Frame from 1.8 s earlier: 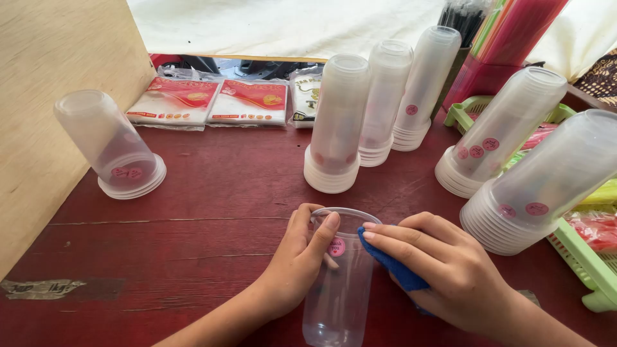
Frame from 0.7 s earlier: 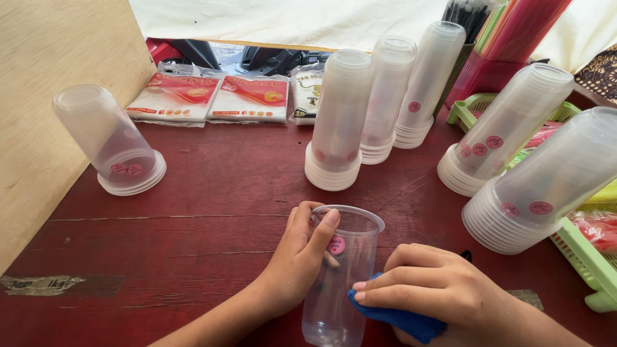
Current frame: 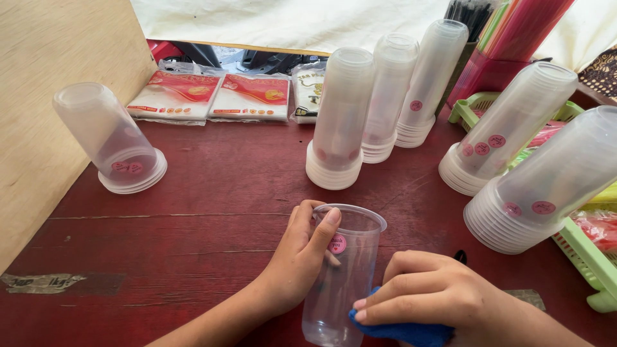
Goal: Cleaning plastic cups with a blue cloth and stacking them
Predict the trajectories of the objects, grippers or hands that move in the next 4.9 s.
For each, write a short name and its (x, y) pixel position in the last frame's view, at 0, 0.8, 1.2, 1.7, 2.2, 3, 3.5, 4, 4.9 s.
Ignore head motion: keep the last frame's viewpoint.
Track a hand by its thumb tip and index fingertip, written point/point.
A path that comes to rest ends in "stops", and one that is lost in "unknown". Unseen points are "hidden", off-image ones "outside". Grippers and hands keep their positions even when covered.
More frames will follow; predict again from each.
blue cloth with black edge: (405, 329) (420, 264) (407, 270) (408, 279) (412, 294) (406, 309) (407, 311) (407, 311) (420, 293)
right hand: (392, 346)/(358, 318) (409, 240)/(398, 217) (389, 256)/(373, 230) (388, 266)/(366, 240) (384, 289)/(365, 267) (387, 315)/(361, 291) (388, 315)/(362, 294) (385, 316)/(361, 298) (395, 274)/(375, 257)

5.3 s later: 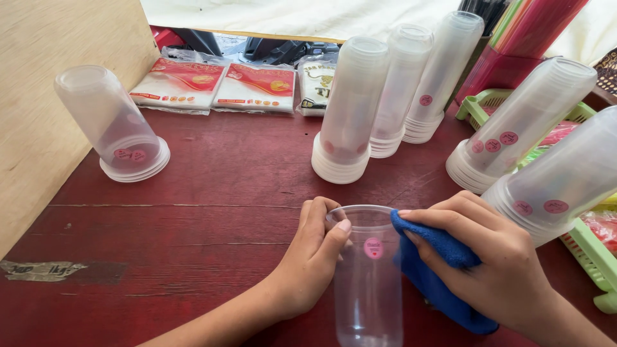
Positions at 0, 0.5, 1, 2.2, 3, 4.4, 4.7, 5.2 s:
clear plastic cup with pink sticker: (367, 279) (376, 273) (363, 276) (345, 273) (345, 274) (352, 279) stops
blue cloth with black edge: (439, 270) (430, 258) (421, 261) (409, 279) (416, 316) (424, 304) (444, 271) (417, 259)
left hand: (343, 221)/(345, 227) (359, 225)/(356, 208) (359, 226)/(354, 207) (341, 214)/(340, 192) (344, 215)/(341, 194) (354, 223)/(356, 208) stops
right hand: (414, 236)/(403, 216) (408, 238)/(396, 215) (404, 249)/(390, 229) (392, 274)/(371, 253) (390, 320)/(364, 302) (402, 287)/(381, 268) (425, 233)/(412, 214) (400, 257)/(388, 235)

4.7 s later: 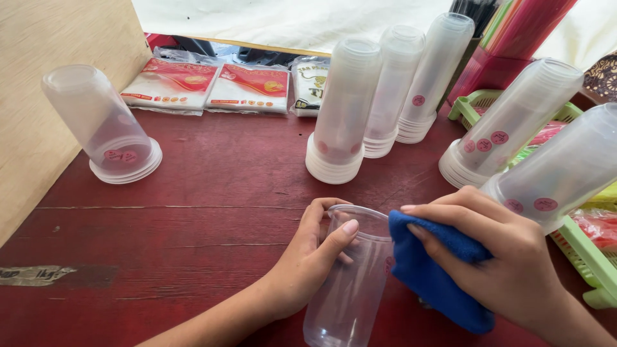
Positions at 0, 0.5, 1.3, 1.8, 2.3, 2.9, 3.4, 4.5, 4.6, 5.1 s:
clear plastic cup with pink sticker: (349, 278) (348, 278) (348, 278) (348, 278) (347, 275) (344, 267) (338, 258) (335, 250) stops
blue cloth with black edge: (439, 269) (412, 257) (411, 264) (412, 275) (397, 304) (382, 303) hidden (414, 255) (411, 257) (412, 236)
left hand: (352, 224)/(351, 208) (352, 224)/(351, 211) (351, 223)/(352, 210) (349, 224)/(351, 212) (343, 224)/(346, 210) (333, 218)/(333, 201) (321, 208)/(323, 194) (306, 196)/(323, 205) (304, 196)/(322, 203) (308, 200)/(326, 206)
right hand: (420, 231)/(406, 212) (395, 255)/(383, 234) (387, 267)/(376, 247) (383, 279)/(373, 260) (370, 314)/(359, 294) (399, 334)/(371, 327) (398, 331)/(381, 327) (404, 220)/(412, 194) (399, 236)/(406, 195) (419, 191)/(419, 179)

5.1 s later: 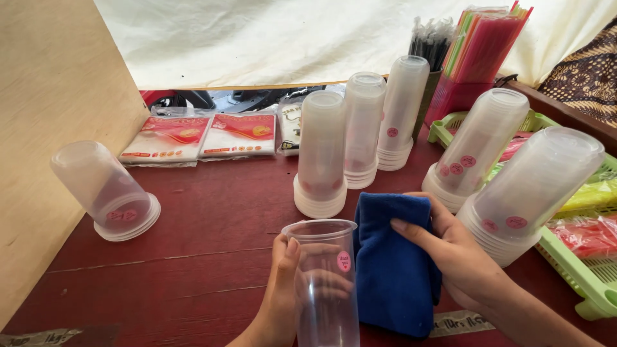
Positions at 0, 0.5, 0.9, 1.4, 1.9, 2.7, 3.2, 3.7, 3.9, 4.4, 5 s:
blue cloth with black edge: (395, 265) (395, 270) (371, 259) (378, 266) (378, 281) (382, 310) (383, 324) (385, 332) (386, 337) (389, 343) (396, 285)
left hand: (292, 242)/(312, 243) (298, 238)/(306, 240) (314, 248)/(306, 229) (307, 253)/(307, 221) (297, 249)/(305, 235) (297, 241)/(303, 228) (302, 242)/(304, 231) (303, 241)/(304, 228) (303, 242)/(305, 232) (280, 236)/(303, 242) (319, 240)/(329, 241)
right hand: (396, 222)/(396, 210) (400, 242)/(396, 214) (395, 284)/(366, 246) (377, 272)/(356, 240) (375, 294)/(351, 261) (382, 321)/(350, 292) (382, 339)/(349, 307) outside/(350, 324) outside/(350, 329) outside/(355, 346) (391, 262)/(377, 236)

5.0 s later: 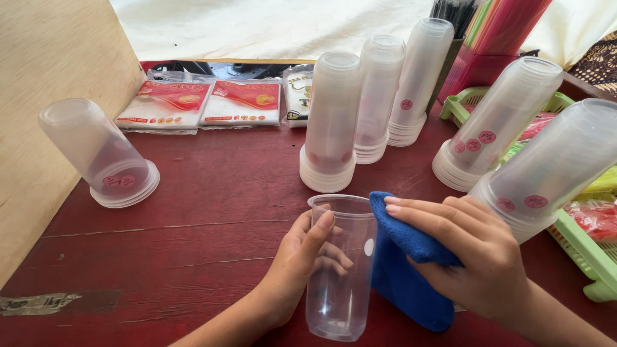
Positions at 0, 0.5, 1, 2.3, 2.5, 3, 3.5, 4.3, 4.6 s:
clear plastic cup with pink sticker: (340, 267) (340, 266) (335, 262) (325, 255) (329, 258) (334, 244) (332, 238) (347, 237) (316, 211)
blue cloth with black edge: (411, 262) (405, 268) (441, 278) (375, 270) (358, 268) (362, 260) (357, 248) (385, 263) (377, 235)
left hand: (328, 215)/(336, 216) (327, 214)/(334, 219) (327, 213)/(337, 205) (370, 272)/(372, 240) (357, 255)/(379, 250) (386, 336)/(384, 290) (380, 313)/(395, 305) (376, 271)/(358, 205) (344, 246)/(313, 183)
right hand: (406, 239)/(393, 212) (410, 249)/(381, 222) (421, 246)/(406, 220) (385, 270)/(355, 242) (371, 281)/(338, 259) (372, 265)/(346, 241) (368, 264)/(345, 234) (378, 259)/(361, 222) (392, 229)/(373, 195)

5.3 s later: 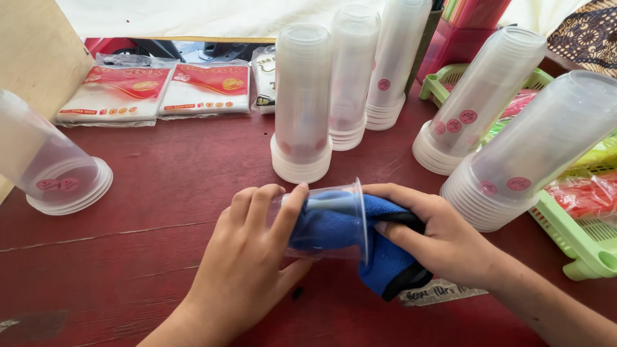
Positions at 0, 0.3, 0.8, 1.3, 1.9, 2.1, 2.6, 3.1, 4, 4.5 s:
clear plastic cup with pink sticker: (304, 223) (328, 243) (345, 258) (336, 257) (329, 269) (320, 269) (331, 217) (326, 261) (304, 232) (221, 165)
blue cloth with black edge: (359, 236) (350, 253) (353, 264) (339, 262) (323, 276) (307, 280) (354, 230) (319, 273) (317, 258) (394, 191)
left hand: (315, 254)/(305, 187) (328, 264)/(329, 207) (357, 280)/(355, 234) (301, 238)/(293, 193) (287, 223)/(284, 201) (291, 216)/(284, 213) (266, 209)/(284, 173) (275, 194)/(288, 227) (243, 165)/(267, 203) (131, 145)/(153, 134)
right hand: (379, 225)/(351, 194) (363, 242)/(338, 223) (376, 239)/(342, 226) (370, 243)/(339, 228) (370, 298)/(325, 259) (363, 322)/(310, 286) (397, 227)/(375, 202) (338, 262)/(299, 257) (384, 295)/(328, 279) (423, 174)/(418, 165)

